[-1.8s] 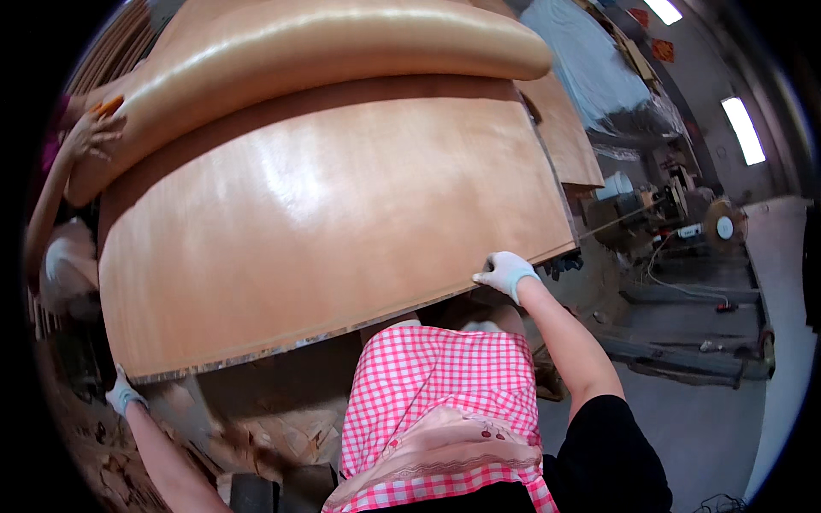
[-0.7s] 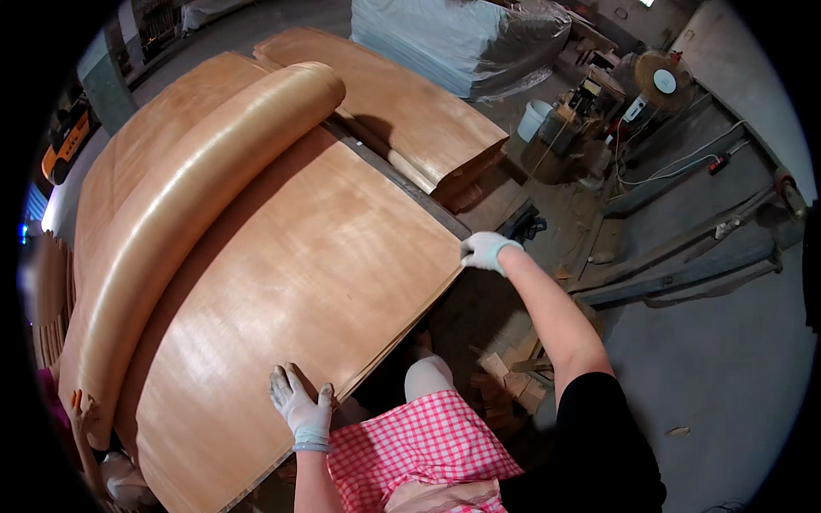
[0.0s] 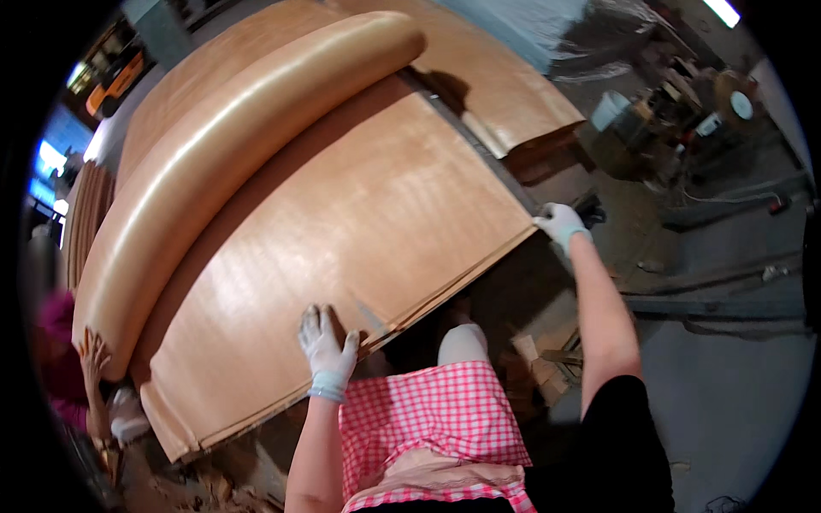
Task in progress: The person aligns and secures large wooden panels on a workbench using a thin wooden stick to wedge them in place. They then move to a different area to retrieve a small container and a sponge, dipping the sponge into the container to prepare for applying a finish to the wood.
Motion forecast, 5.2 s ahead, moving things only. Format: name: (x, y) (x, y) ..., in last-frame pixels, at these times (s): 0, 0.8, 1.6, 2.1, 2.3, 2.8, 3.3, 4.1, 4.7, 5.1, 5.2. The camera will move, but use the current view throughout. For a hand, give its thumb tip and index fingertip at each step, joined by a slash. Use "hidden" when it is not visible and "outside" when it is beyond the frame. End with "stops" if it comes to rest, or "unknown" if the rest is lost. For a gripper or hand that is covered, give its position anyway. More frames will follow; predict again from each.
thin tan strip of veneer tape: (455, 282) (368, 349) (237, 423) (253, 404) (271, 418) (266, 419) (279, 409) (323, 379) (385, 336) (463, 284) (470, 282)
left hand: (351, 336)/(322, 308) (308, 365)/(292, 350) (189, 439)/(190, 440) (192, 439)/(196, 441) (195, 441)/(199, 445) (195, 438)/(184, 439) (214, 433)/(191, 437) (214, 437)/(190, 437) (344, 343)/(319, 323) (390, 322)/(370, 294) (394, 322)/(376, 295)
right hand: (533, 220)/(540, 214) (467, 348)/(473, 341) (441, 435)/(447, 424) (403, 397)/(424, 393) (400, 366)/(418, 365) (404, 341)/(417, 343) (417, 322)/(429, 325) (415, 312)/(434, 300) (408, 316)/(424, 305) (402, 320)/(413, 310) (414, 317)/(420, 310)

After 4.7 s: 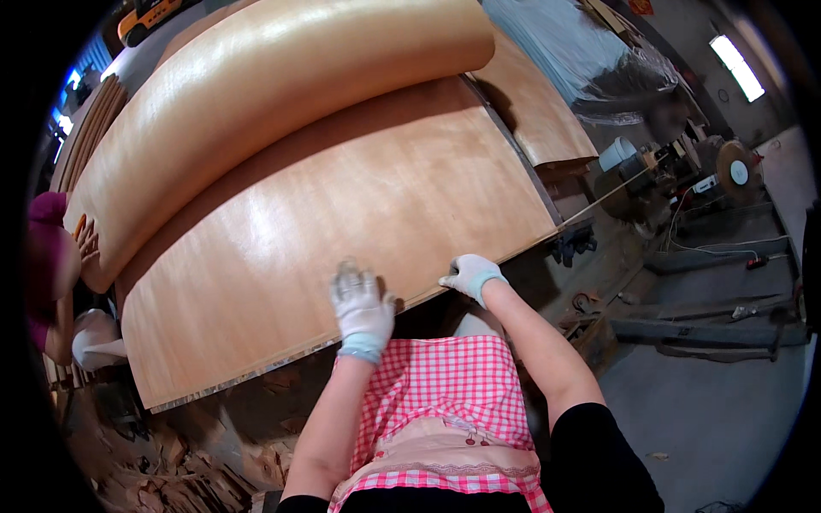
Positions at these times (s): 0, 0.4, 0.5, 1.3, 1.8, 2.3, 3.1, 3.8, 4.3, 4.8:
thin tan strip of veneer tape: (417, 298) (496, 263) (502, 262) (485, 269) (483, 267) (619, 203) (602, 237) (498, 288) (473, 306) (490, 267)
left hand: (377, 297)/(355, 272) (427, 283)/(414, 254) (429, 285)/(418, 256) (423, 288)/(411, 259) (422, 289)/(410, 259) (423, 288)/(411, 258) (428, 325)/(416, 293) (384, 370)/(359, 352) (326, 366)/(324, 362) (302, 356)/(300, 354)
right hand: (442, 283)/(454, 277) (436, 285)/(443, 280) (448, 284)/(450, 281) (548, 239)/(550, 238) (545, 231)/(550, 231) (543, 239)/(545, 242) (559, 254)/(560, 260) (377, 357)/(379, 349) (328, 355)/(326, 329) (411, 306)/(413, 297)

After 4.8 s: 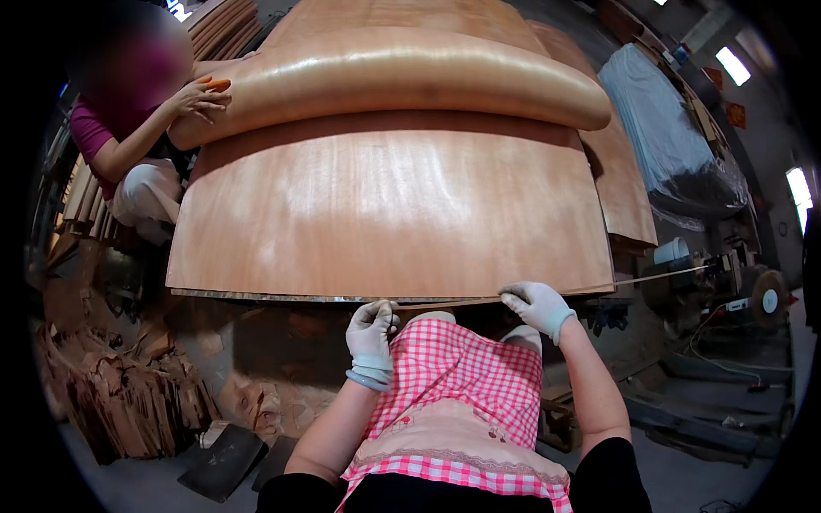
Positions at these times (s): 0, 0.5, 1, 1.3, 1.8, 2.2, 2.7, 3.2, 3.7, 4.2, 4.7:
thin tan strip of veneer tape: (577, 290) (427, 292) (333, 298) (331, 302) (378, 301) (436, 303) (576, 291) (551, 296) (629, 292) (635, 304) (537, 324)
left hand: (386, 305)/(384, 303) (335, 289)/(332, 284) (176, 281)/(174, 284) (175, 279)/(171, 283) (175, 284)/(158, 289) (175, 267)/(149, 280) (503, 284)/(492, 237) (490, 291)/(479, 240) (486, 294)/(473, 242) (514, 319)/(506, 292) (419, 334)/(417, 330)
right hand: (504, 299)/(503, 294) (511, 297)/(513, 296) (557, 296)/(561, 297) (550, 302)/(555, 306) (534, 297)/(544, 296) (524, 301)/(535, 299) (522, 296)/(524, 293) (603, 294)/(601, 292) (609, 292)/(612, 291) (561, 320)/(561, 317) (440, 342)/(439, 312)

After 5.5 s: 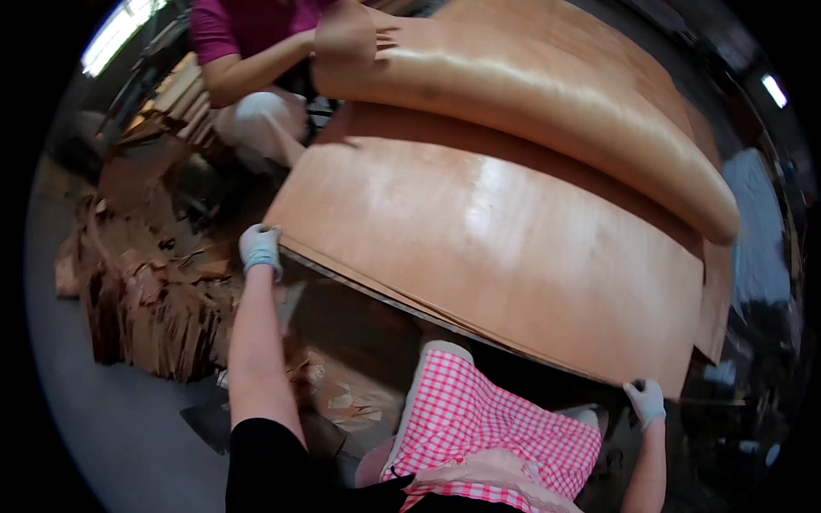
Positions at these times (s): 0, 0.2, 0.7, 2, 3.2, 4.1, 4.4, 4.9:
thin tan strip of veneer tape: (455, 321) (478, 329) (571, 362) (683, 410) (489, 335) (631, 381) (698, 400) (678, 406)
left hand: (275, 228)/(267, 230) (271, 228)/(262, 228) (540, 330)/(536, 290) (614, 417)/(621, 401) (284, 234)/(273, 230) (585, 364)/(590, 322) (585, 365)/(591, 325) (623, 410)/(628, 396)
right hand: (626, 386)/(632, 387) (621, 376)/(627, 376) (604, 373)/(609, 372) (628, 410)/(629, 401) (620, 380)/(629, 381) (664, 392)/(664, 388) (672, 392)/(671, 393) (630, 404)/(626, 402)

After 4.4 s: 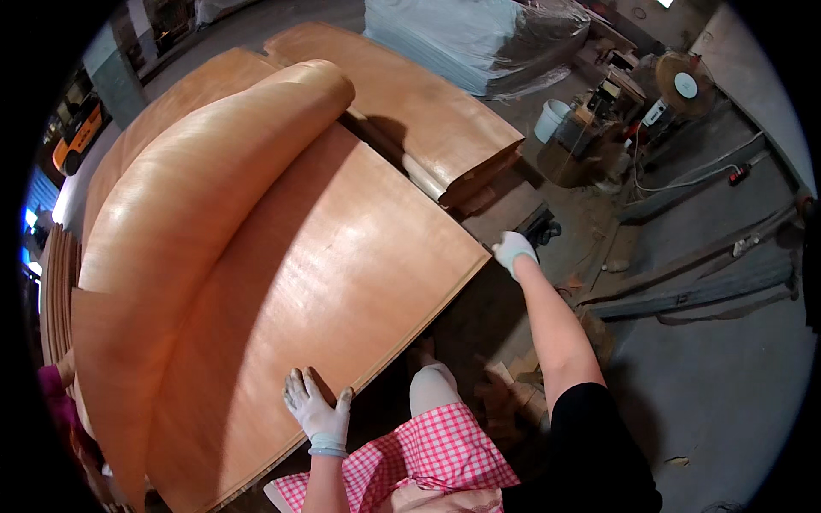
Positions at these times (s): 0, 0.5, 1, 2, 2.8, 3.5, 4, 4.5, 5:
thin tan strip of veneer tape: (532, 208) (423, 360) (258, 445) (317, 413) (417, 313) (430, 312) (256, 456) (376, 343) (308, 410)
left hand: (347, 393)/(304, 372) (378, 427)/(365, 412) (208, 488)/(206, 486) (193, 481)/(176, 485) (339, 386)/(291, 362) (378, 405)/(364, 391) (202, 487)/(202, 490) (313, 425)/(316, 410) (260, 437)/(263, 436)
right hand: (493, 247)/(498, 245) (363, 429)/(368, 422) (360, 371)/(366, 366) (374, 363)/(392, 346) (483, 246)/(481, 241) (376, 387)/(371, 379) (333, 384)/(338, 380) (316, 391)/(319, 386) (337, 391)/(343, 380)

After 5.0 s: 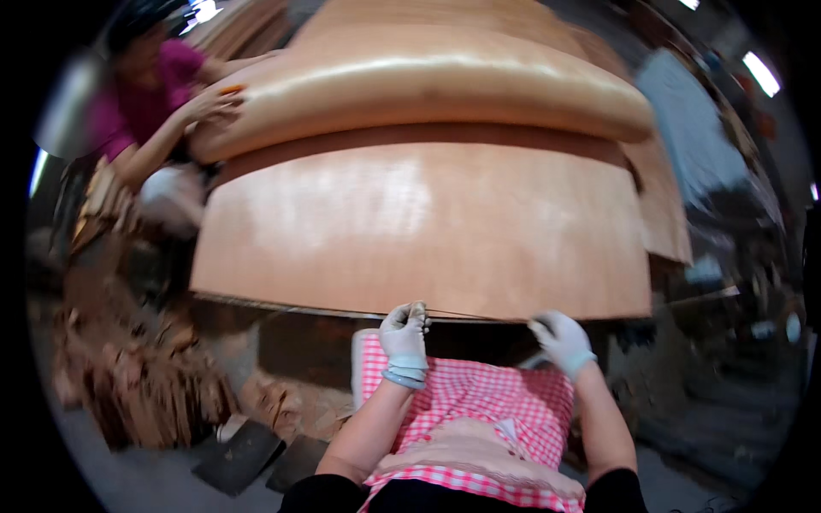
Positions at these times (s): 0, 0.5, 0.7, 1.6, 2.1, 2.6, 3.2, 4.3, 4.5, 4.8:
thin tan strip of veneer tape: (494, 319) (422, 317) (500, 319) (624, 353) (614, 348) (475, 352) (378, 352) (371, 310) (418, 310) (445, 316)
left hand: (416, 303)/(418, 305) (292, 300)/(292, 299) (285, 311)/(283, 302) (272, 301)/(276, 305) (233, 308)/(231, 310) (224, 318)/(226, 312) (204, 292)/(208, 302) (216, 265)/(213, 266) (211, 265)/(209, 269) (210, 263)/(200, 269)
right hand: (534, 326)/(536, 321) (556, 323)/(561, 321) (542, 331)/(543, 325) (566, 360)/(565, 356) (523, 366)/(523, 362) (529, 359)/(527, 351) (564, 380)/(564, 378) (552, 324)/(559, 323) (564, 325)/(572, 325) (560, 328)/(570, 328)

